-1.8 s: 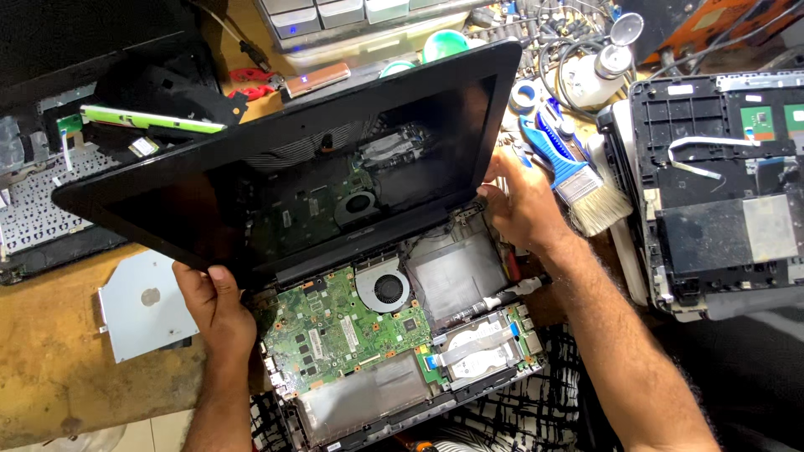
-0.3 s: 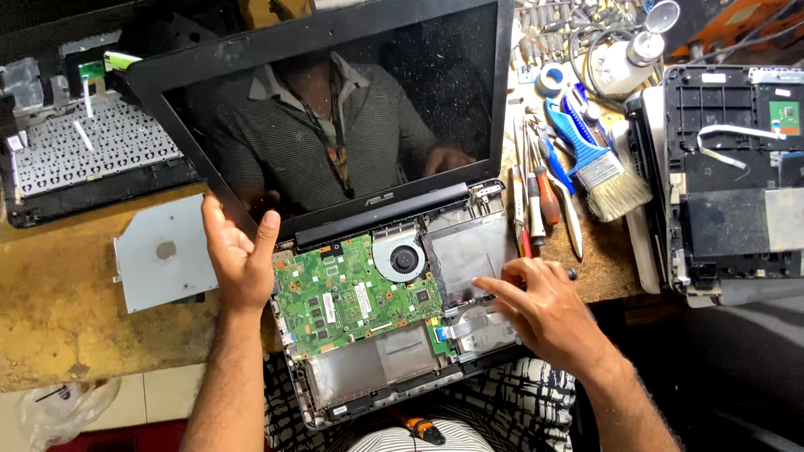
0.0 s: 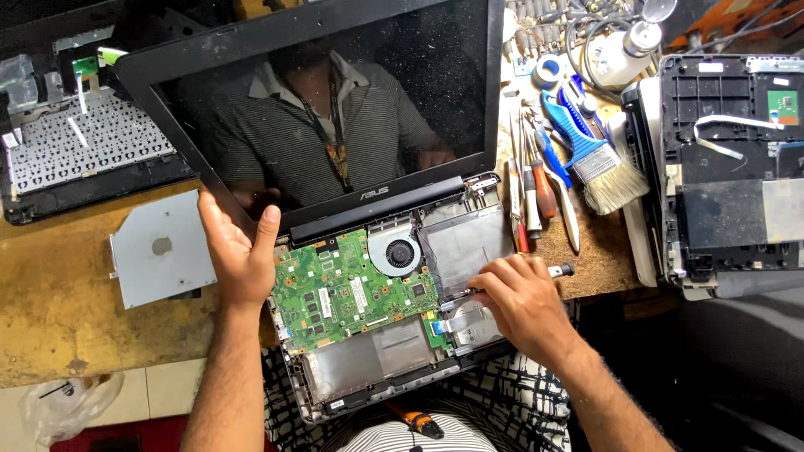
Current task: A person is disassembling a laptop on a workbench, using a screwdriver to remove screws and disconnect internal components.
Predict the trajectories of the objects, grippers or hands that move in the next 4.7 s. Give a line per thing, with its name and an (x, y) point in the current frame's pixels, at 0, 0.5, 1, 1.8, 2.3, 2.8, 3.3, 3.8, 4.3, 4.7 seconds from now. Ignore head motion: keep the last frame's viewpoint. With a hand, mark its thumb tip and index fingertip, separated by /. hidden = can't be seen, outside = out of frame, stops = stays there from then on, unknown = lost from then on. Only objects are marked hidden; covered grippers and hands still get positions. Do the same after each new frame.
open black ASUS laptop: (358, 207) (363, 205) (360, 206) (362, 214) (360, 210) (359, 206) (365, 205) (370, 202) (395, 193) (376, 193)
silver precision screwdriver: (521, 280) (541, 287) (539, 199) (504, 183) (508, 177) (506, 180) (518, 206) (514, 253) (507, 196) (513, 186)
left hand: (273, 204)/(219, 166) (278, 209)/(216, 177) (206, 175)/(214, 197) (172, 207)/(191, 203) (174, 176)/(204, 205) (193, 144)/(224, 179) (184, 146)/(206, 162) (215, 151)/(179, 127) (384, 183)/(385, 170) (467, 224)/(463, 209)
right hand: (473, 294)/(472, 288) (523, 290)/(518, 280) (520, 228)/(520, 217) (483, 188)/(496, 178) (480, 189)/(492, 182) (489, 196)/(486, 187) (495, 216)/(503, 206) (503, 277)/(511, 229) (478, 207)/(483, 194) (477, 204)/(485, 188)

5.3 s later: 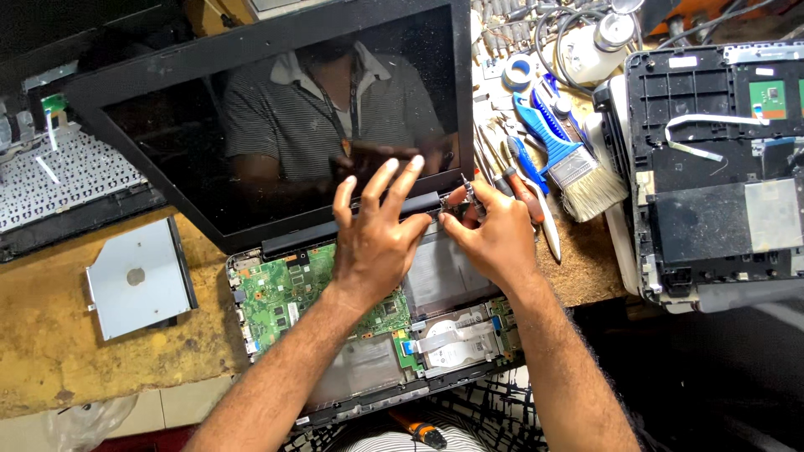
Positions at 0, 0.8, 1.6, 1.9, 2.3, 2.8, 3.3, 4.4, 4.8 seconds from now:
open black ASUS laptop: (333, 213) (332, 215) (331, 214) (330, 216) (346, 226) stops
silver precision screwdriver: (471, 196) (468, 200) (465, 203) (505, 207) (514, 270) (554, 321) (562, 331) (600, 338) (562, 302)
black palmrest cover with metal plate and ribbon cable: (741, 173) (741, 173) (741, 173) (741, 173) (741, 173) (741, 173) (783, 170) (396, 256) (330, 327)
left hand: (429, 221)/(424, 222) (420, 218)/(410, 218) (422, 231)/(424, 222) (424, 229)/(429, 223) (510, 197)/(517, 190) (654, 198)/(611, 155) (714, 226)/(588, 146) (240, 360)/(231, 300) (199, 408)/(195, 365)
right hand: (439, 216)/(447, 198) (446, 217)/(449, 205) (447, 210)/(446, 202) (485, 223)/(499, 177) (504, 288)/(523, 251) (539, 334)/(553, 325) (541, 341)/(561, 345) (589, 348)/(605, 333) (546, 320)/(581, 291)

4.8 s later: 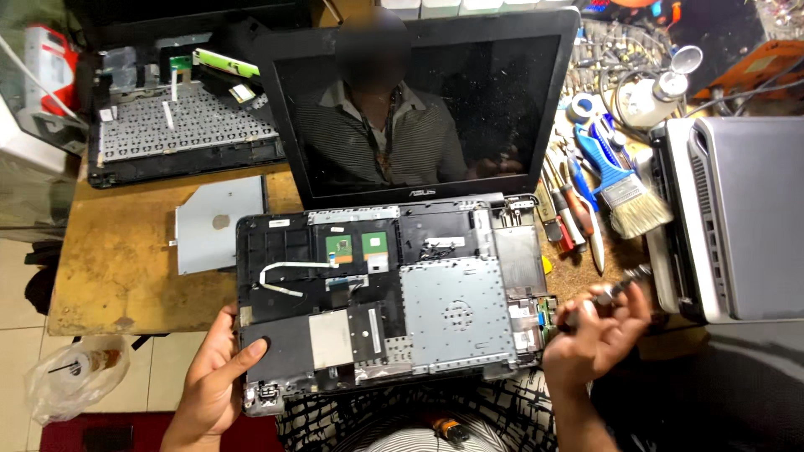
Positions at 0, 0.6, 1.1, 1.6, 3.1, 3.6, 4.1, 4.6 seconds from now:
silver precision screwdriver: (605, 295) (563, 264) (542, 281) (552, 280) (606, 246) (639, 223) (596, 190) (579, 189)
left hand: (260, 342)/(258, 306) (269, 337)/(241, 301) (429, 253)/(437, 243) (412, 241)/(425, 258) (515, 232)/(515, 232) (527, 223)/(526, 222) (513, 215)/(534, 193) (518, 218)/(546, 195)
right hand: (588, 311)/(624, 286) (553, 295)/(572, 281) (544, 291)/(561, 283) (554, 287)/(572, 282) (616, 252)/(654, 249) (629, 230)/(696, 219) (585, 198)/(601, 180) (569, 197)/(575, 185)

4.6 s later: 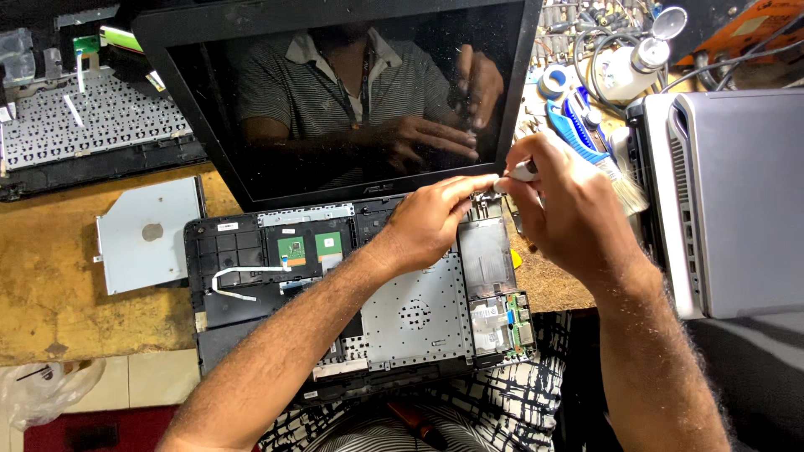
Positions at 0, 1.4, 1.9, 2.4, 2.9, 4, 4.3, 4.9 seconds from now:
silver precision screwdriver: (519, 173) (507, 170) (503, 174) (515, 174) (517, 165) (562, 164) (575, 179) (573, 185)
left hand: (467, 203)/(496, 177) (433, 209)/(453, 183) (407, 255)/(397, 252) (402, 238)/(395, 258) (423, 239)/(409, 254) (460, 208)/(463, 203) (476, 203)/(481, 200) (481, 210)/(480, 207)
right hand: (508, 182)/(514, 169) (497, 170)/(495, 161) (486, 171)/(515, 174) (498, 188)/(487, 135) (505, 169)/(506, 157) (540, 175)/(561, 136) (558, 187)/(594, 159) (563, 199)/(597, 179)

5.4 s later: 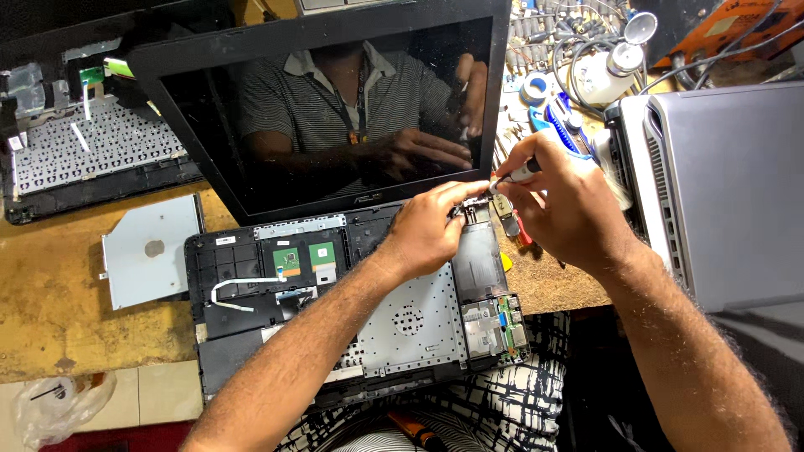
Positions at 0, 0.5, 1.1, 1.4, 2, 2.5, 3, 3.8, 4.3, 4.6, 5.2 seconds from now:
silver precision screwdriver: (518, 175) (507, 176) (509, 161) (505, 164) (499, 167) (498, 170) (499, 171) (494, 174) (498, 172) (501, 172) (515, 166)
left hand: (457, 222)/(489, 184) (454, 220)/(484, 185) (504, 184)/(497, 177) (493, 186)/(500, 176) (493, 187)/(486, 178) (486, 196)/(485, 171) (391, 222)/(396, 210) (363, 268)/(361, 269) (367, 259)/(367, 268) (370, 263)/(367, 271) (396, 236)/(388, 253)
right hand: (505, 188)/(512, 172) (496, 192)/(498, 175) (479, 181)/(515, 161) (479, 174)/(494, 152) (473, 170)/(500, 154) (476, 175)/(496, 156) (496, 174)/(477, 142) (480, 186)/(498, 159) (504, 182)/(486, 151) (518, 187)/(489, 156) (506, 177)/(518, 137)

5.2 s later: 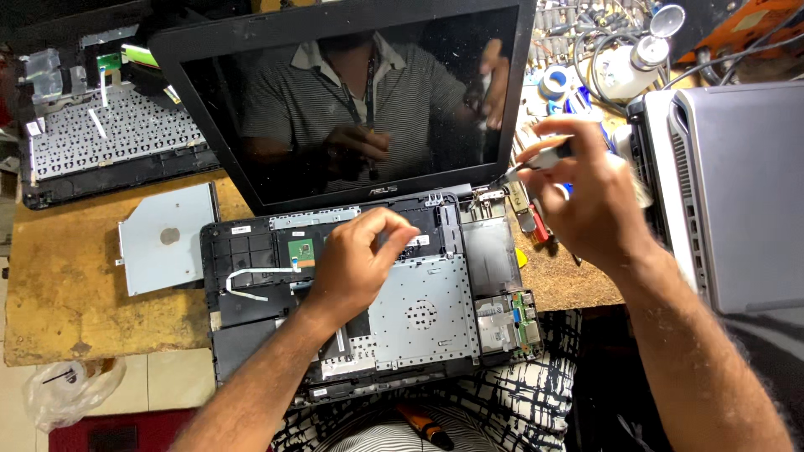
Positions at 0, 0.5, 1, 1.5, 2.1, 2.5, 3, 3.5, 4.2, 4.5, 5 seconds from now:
silver precision screwdriver: (538, 159) (563, 189) (563, 193) (536, 179) (569, 182) (565, 185) (538, 177) (525, 180) (522, 180) (527, 179) (525, 173)
left hand: (414, 228)/(404, 245) (463, 221)/(464, 221) (462, 222)/(463, 224) (475, 221)/(492, 187) (486, 215)/(484, 205) (491, 229)/(492, 186) (492, 235)/(506, 182) (486, 234)/(500, 185) (518, 194)/(514, 181) (502, 195)/(515, 182) (504, 192)/(511, 180)
right hand: (528, 170)/(542, 129) (546, 204)/(590, 166) (543, 209)/(585, 179) (518, 194)/(541, 164) (552, 195)/(581, 166) (540, 197)/(571, 169) (521, 193)/(530, 167) (516, 195)/(510, 167) (524, 174)/(524, 164) (497, 191)/(511, 160) (507, 202)/(501, 144)

